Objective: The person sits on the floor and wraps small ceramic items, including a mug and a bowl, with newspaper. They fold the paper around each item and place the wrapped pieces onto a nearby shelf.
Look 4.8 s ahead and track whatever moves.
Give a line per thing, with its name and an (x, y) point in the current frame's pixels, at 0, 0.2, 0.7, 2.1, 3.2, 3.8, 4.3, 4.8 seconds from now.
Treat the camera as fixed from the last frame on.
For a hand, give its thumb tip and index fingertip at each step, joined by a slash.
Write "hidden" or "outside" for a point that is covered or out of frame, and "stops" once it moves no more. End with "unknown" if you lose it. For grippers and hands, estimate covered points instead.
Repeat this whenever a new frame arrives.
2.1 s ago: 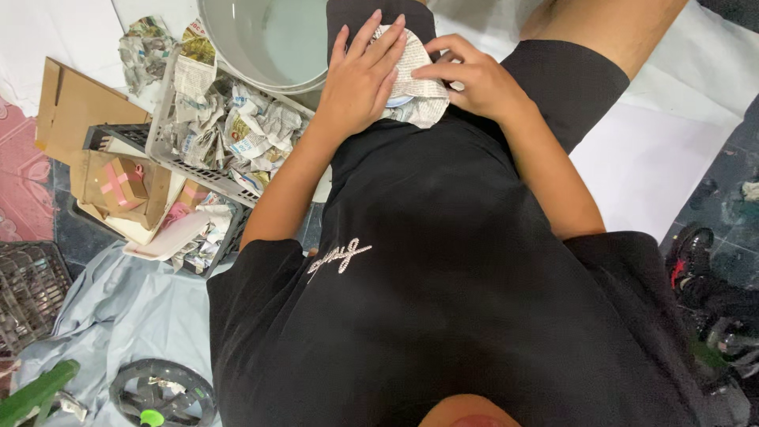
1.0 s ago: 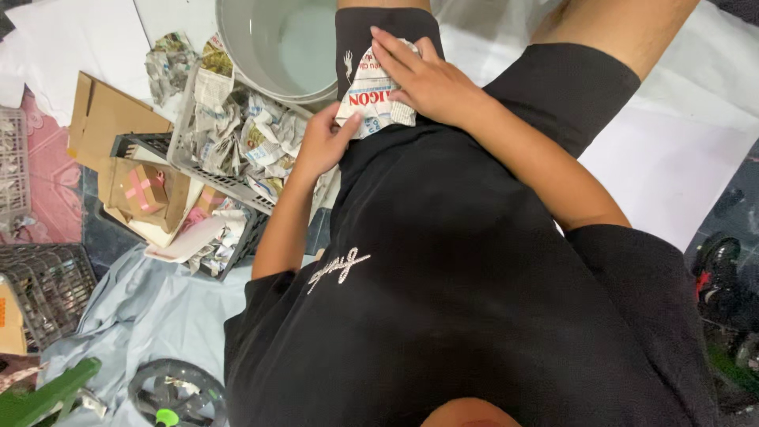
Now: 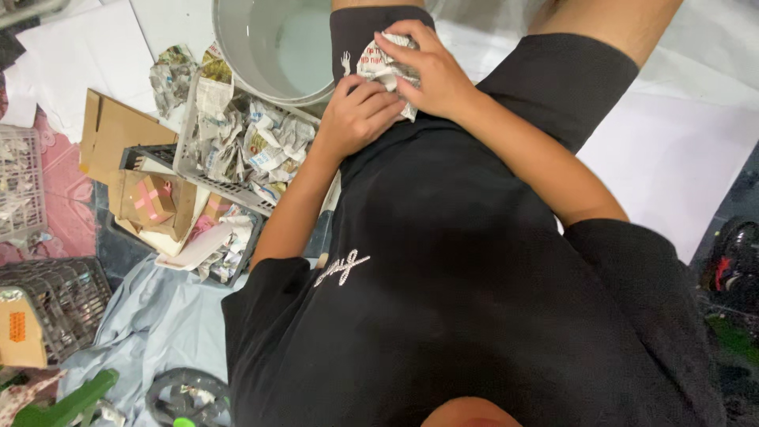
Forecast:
newspaper wrapping with red lettering: (384, 71) (389, 73) (385, 76) outside outside hidden hidden hidden
left hand: (398, 118)/(401, 103) (396, 124)/(401, 107) (381, 109)/(389, 102) (438, 48)/outside (479, 37)/outside (447, 43)/(455, 14) (271, 133)/(274, 132) (227, 152)/(232, 167)
right hand: (399, 80)/(377, 39) (398, 82)/(379, 43) (395, 74)/(381, 39) outside outside outside (297, 175)/(264, 156) (273, 232)/(259, 226)

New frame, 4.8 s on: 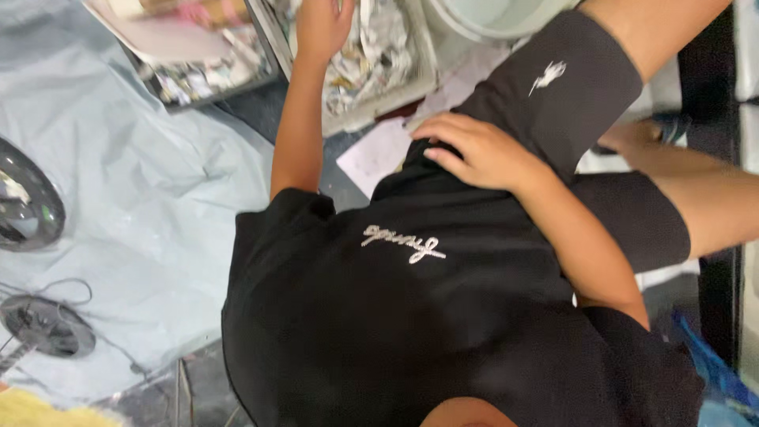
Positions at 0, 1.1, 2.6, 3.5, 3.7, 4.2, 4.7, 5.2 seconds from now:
newspaper sheet with blue band and photo: hidden hidden hidden outside outside (533, 105) (648, 194) (674, 177)
left hand: outside/(339, 13) (331, 39)/(319, 38) unknown
right hand: (430, 156)/(419, 136) (434, 124)/(423, 110) (443, 118)/(433, 107) (452, 105)/(441, 95) (453, 107)/(442, 91) (521, 130)/(538, 89) (639, 184)/(613, 182) (683, 218)/(678, 197)

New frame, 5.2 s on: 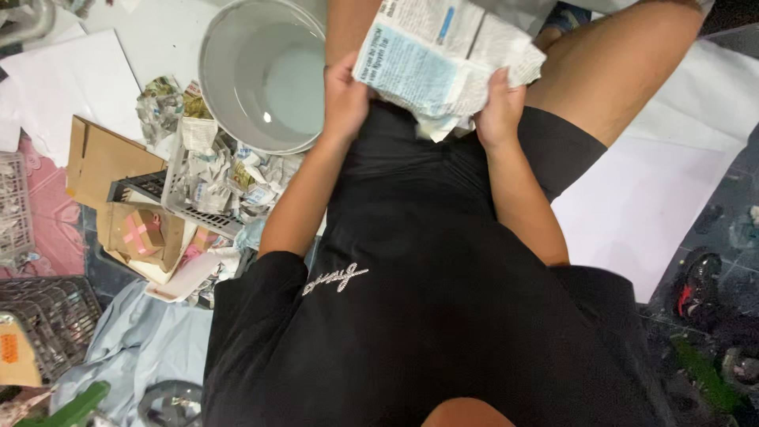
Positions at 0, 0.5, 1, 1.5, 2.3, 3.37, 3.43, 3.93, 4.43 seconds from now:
newspaper sheet with blue band and photo: (441, 62) (412, 91) (377, 98) (404, 94) (371, 72) (375, 90) (371, 89) (371, 94) (372, 109)
left hand: (375, 72)/(386, 58) (361, 68)/(373, 55) (334, 34)/(349, 33) unknown
right hand: (503, 72)/(488, 58) (444, 105)/(469, 50) (410, 133)/(418, 93) (447, 117)/(430, 124) outside outside outside unknown

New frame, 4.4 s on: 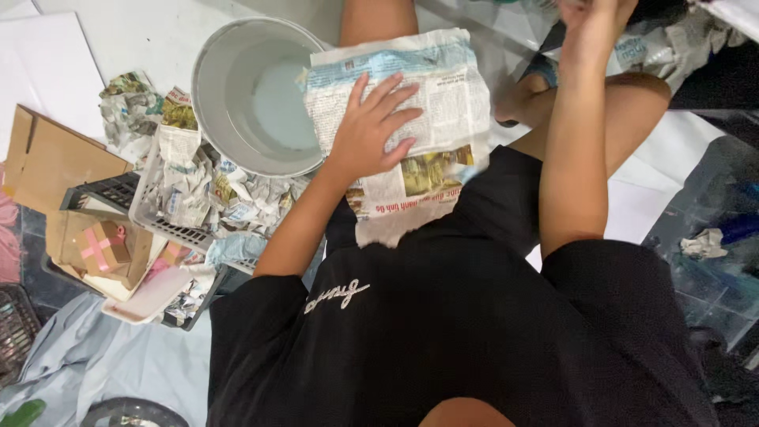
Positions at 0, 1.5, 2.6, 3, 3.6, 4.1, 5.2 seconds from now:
newspaper sheet with blue band and photo: (401, 133) (408, 137) (420, 143) (423, 146) (418, 136) (429, 115) (409, 112)
clear drinking glass: hidden (400, 59) (419, 79) (416, 88) (421, 97) hidden hidden
left hand: (412, 138)/(419, 113) (388, 82)/(362, 17) (394, 109)/(384, 51) (388, 112)/(377, 52) (389, 110)/(383, 76) (400, 101)/(396, 68) (387, 133)/(386, 83)
right hand: outside (449, 78)/(444, 7) (482, 42)/(475, 40) (488, 62)/(449, 28) (450, 74)/(454, 71) (453, 105)/(444, 58) (447, 117)/(446, 72)

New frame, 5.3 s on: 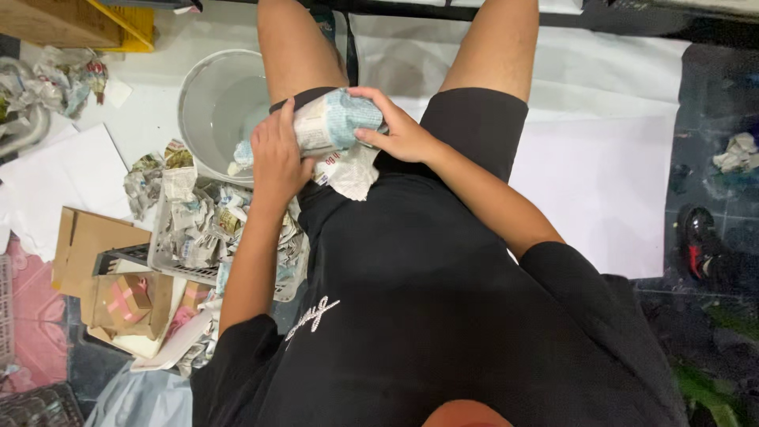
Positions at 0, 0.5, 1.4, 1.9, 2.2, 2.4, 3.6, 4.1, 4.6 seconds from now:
newspaper sheet with blue band and photo: (326, 130) (332, 146) (328, 153) (331, 161) (327, 164) (329, 164) outside hidden hidden
left hand: (317, 157)/(291, 105) (316, 180)/(297, 130) (338, 192)/(305, 143) (343, 193)/(313, 145) (341, 197)/(310, 146) (339, 201)/(312, 150) outside unknown
right hand: (359, 135)/(352, 94) (362, 151)/(362, 101) (362, 148)/(350, 142) (347, 150)/(339, 135) (359, 158)/(346, 146) (358, 187)/(350, 155) unknown

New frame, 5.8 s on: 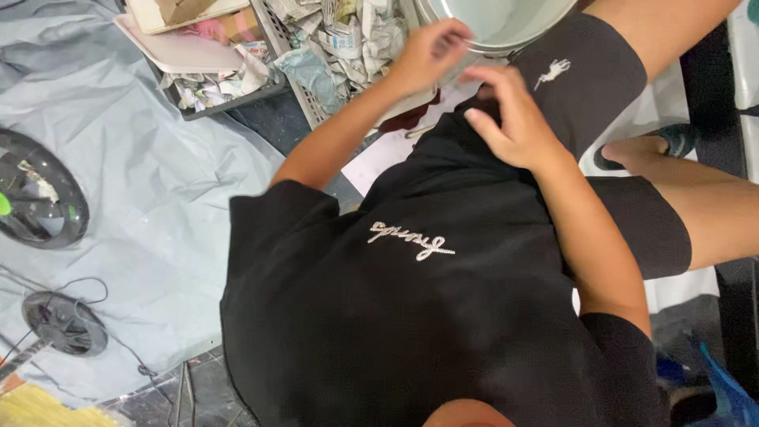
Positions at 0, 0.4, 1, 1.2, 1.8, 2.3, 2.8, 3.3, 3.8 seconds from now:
folded newspaper piece with yellow, red and blue print: hidden hidden (347, 9) outside (543, 92) (586, 110) (627, 153) (643, 131) (656, 151)
left hand: (468, 48)/(470, 30) outside outside (359, 9)/(356, 0) (441, 71)/(480, 57) (490, 39)/(505, 22) (652, 147)/(650, 142) (673, 132)/(708, 89) (659, 143)/(662, 139)
right hand: (473, 113)/(474, 72) (450, 114)/(444, 84) (463, 113)/(463, 77) (464, 112)/(466, 68) (563, 91)/(525, 71) (618, 101)/(605, 81) (637, 155)/(659, 146) (611, 154)/(612, 157) (652, 165)/(647, 164)

